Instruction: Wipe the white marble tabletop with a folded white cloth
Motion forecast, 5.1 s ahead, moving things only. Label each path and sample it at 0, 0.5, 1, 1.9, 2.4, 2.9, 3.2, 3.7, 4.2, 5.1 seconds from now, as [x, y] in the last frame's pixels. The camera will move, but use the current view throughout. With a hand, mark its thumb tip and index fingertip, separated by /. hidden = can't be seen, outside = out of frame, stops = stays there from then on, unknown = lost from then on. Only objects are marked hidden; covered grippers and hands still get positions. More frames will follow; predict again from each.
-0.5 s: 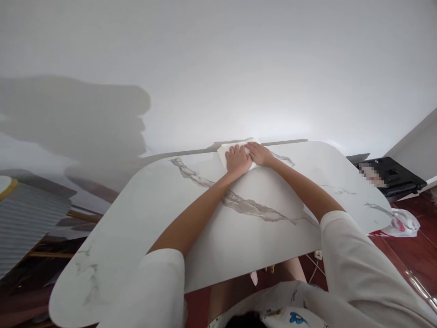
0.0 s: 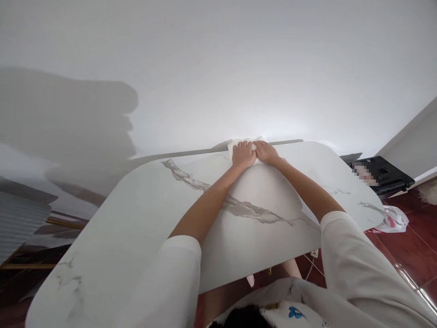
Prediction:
folded white cloth: [247, 151] [253, 158] [254, 174] [268, 219] [263, 187] [247, 162] [245, 155] [257, 152] [264, 164] [269, 216]
left hand: [253, 150]/[253, 146] [257, 160]/[257, 153] [256, 176]/[258, 167] [274, 221]/[272, 201] [269, 186]/[267, 175] [253, 163]/[252, 157] [253, 155]/[251, 151] [263, 152]/[261, 147] [270, 165]/[268, 158] [277, 220]/[273, 198]
right hand: [257, 149]/[253, 143] [262, 158]/[258, 151] [262, 173]/[259, 164] [278, 217]/[273, 199] [274, 183]/[267, 173] [257, 160]/[250, 154] [256, 153]/[250, 147] [266, 150]/[261, 144] [273, 162]/[268, 154] [280, 214]/[274, 197]

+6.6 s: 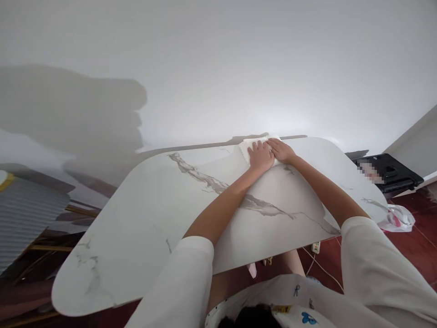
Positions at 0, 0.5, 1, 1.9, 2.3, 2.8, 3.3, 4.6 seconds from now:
folded white cloth: [262, 151] [267, 146] [277, 156] [284, 192] [295, 208] [297, 182] [286, 161] [287, 148]
left hand: [270, 151]/[266, 144] [273, 145]/[272, 140] [283, 158]/[281, 150] [293, 196]/[288, 182] [308, 214]/[297, 194] [307, 186]/[302, 174] [292, 163]/[290, 158] [294, 148]/[291, 145]
right hand: [272, 148]/[265, 142] [275, 143]/[271, 137] [285, 155]/[281, 148] [293, 189]/[286, 175] [306, 206]/[294, 190] [309, 179]/[302, 170] [297, 160]/[291, 154] [298, 147]/[293, 142]

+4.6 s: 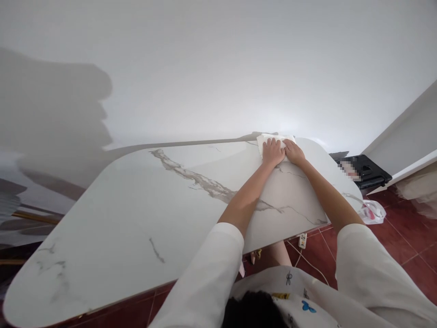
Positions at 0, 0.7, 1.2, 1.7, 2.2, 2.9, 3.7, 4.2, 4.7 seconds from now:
folded white cloth: [276, 148] [280, 162] [282, 180] [295, 199] [298, 178] [276, 158] [275, 143] [288, 154] [297, 177]
left hand: [282, 148]/[279, 144] [287, 164]/[283, 158] [293, 183]/[287, 174] [310, 205]/[300, 189] [308, 182]/[302, 173] [285, 159]/[282, 153] [282, 144]/[280, 140] [296, 156]/[293, 151] [308, 179]/[302, 170]
right hand: [286, 147]/[281, 142] [290, 160]/[285, 154] [294, 177]/[287, 169] [310, 197]/[300, 186] [309, 177]/[301, 169] [288, 157]/[282, 151] [284, 142]/[279, 137] [298, 153]/[293, 147] [310, 175]/[302, 165]

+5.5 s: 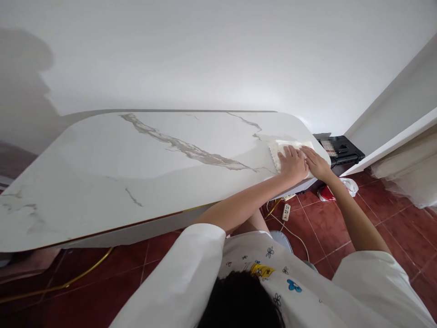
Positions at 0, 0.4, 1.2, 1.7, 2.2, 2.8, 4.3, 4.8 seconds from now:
folded white cloth: [293, 159] [284, 145] [269, 123] [272, 120] [281, 130] [291, 147] [296, 133] [288, 123]
left hand: [305, 161]/[298, 149] [294, 145]/[289, 136] [278, 121]/[275, 116] [280, 119]/[277, 116] [289, 131]/[285, 126] [300, 148]/[293, 140] [307, 133]/[302, 126] [295, 121]/[293, 117]
right hand: [305, 157]/[298, 149] [295, 142]/[289, 135] [280, 121]/[275, 116] [283, 120]/[279, 115] [291, 130]/[287, 125] [301, 147]/[293, 140] [308, 131]/[302, 127] [297, 121]/[294, 118]

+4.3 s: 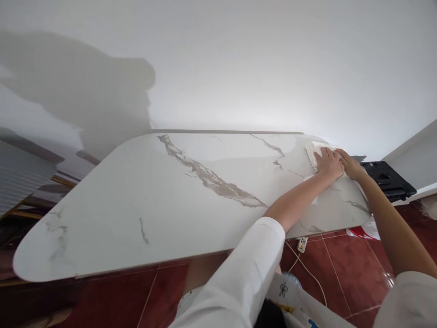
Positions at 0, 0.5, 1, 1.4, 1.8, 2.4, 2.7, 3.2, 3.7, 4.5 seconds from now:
folded white cloth: [326, 159] [316, 146] [276, 139] [223, 138] [167, 141] [99, 179] [76, 217] [103, 238] [130, 175] [152, 137]
left hand: [341, 161]/[334, 151] [326, 146]/[323, 140] [282, 139]/[282, 134] [225, 138]/[227, 134] [167, 142]/[174, 137] [95, 186]/[103, 171] [68, 222]/[79, 200] [111, 245]/[115, 220] [132, 179]/[137, 167] [153, 140]/[158, 133]
right hand: [340, 158]/[333, 151] [327, 144]/[323, 140] [287, 136]/[284, 132] [233, 134]/[232, 132] [177, 135]/[181, 134] [100, 176]/[108, 170] [80, 209]/[87, 196] [123, 227]/[122, 209] [143, 169]/[142, 162] [162, 134]/[162, 131]

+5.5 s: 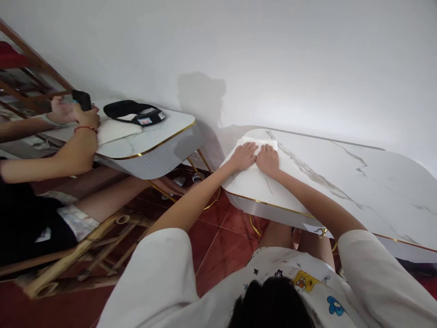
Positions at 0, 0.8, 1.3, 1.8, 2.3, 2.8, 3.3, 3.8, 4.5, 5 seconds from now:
folded white cloth: [255, 152] [252, 174] [261, 151] [261, 138] [265, 131] [274, 133] [276, 140] [264, 156] [265, 175] [274, 149]
left hand: [254, 155]/[258, 147] [255, 178]/[255, 167] [260, 155]/[262, 147] [260, 140]/[262, 135] [267, 133]/[267, 130] [273, 135]/[277, 131] [274, 142]/[277, 137] [262, 161]/[264, 152] [267, 178]/[268, 168] [275, 153]/[277, 149]
right hand: [260, 152]/[260, 148] [261, 174]/[259, 165] [267, 152]/[265, 148] [266, 138]/[265, 135] [271, 131]/[269, 129] [279, 133]/[279, 129] [280, 141]/[281, 136] [269, 158]/[270, 152] [273, 175]/[272, 165] [281, 151]/[280, 145]

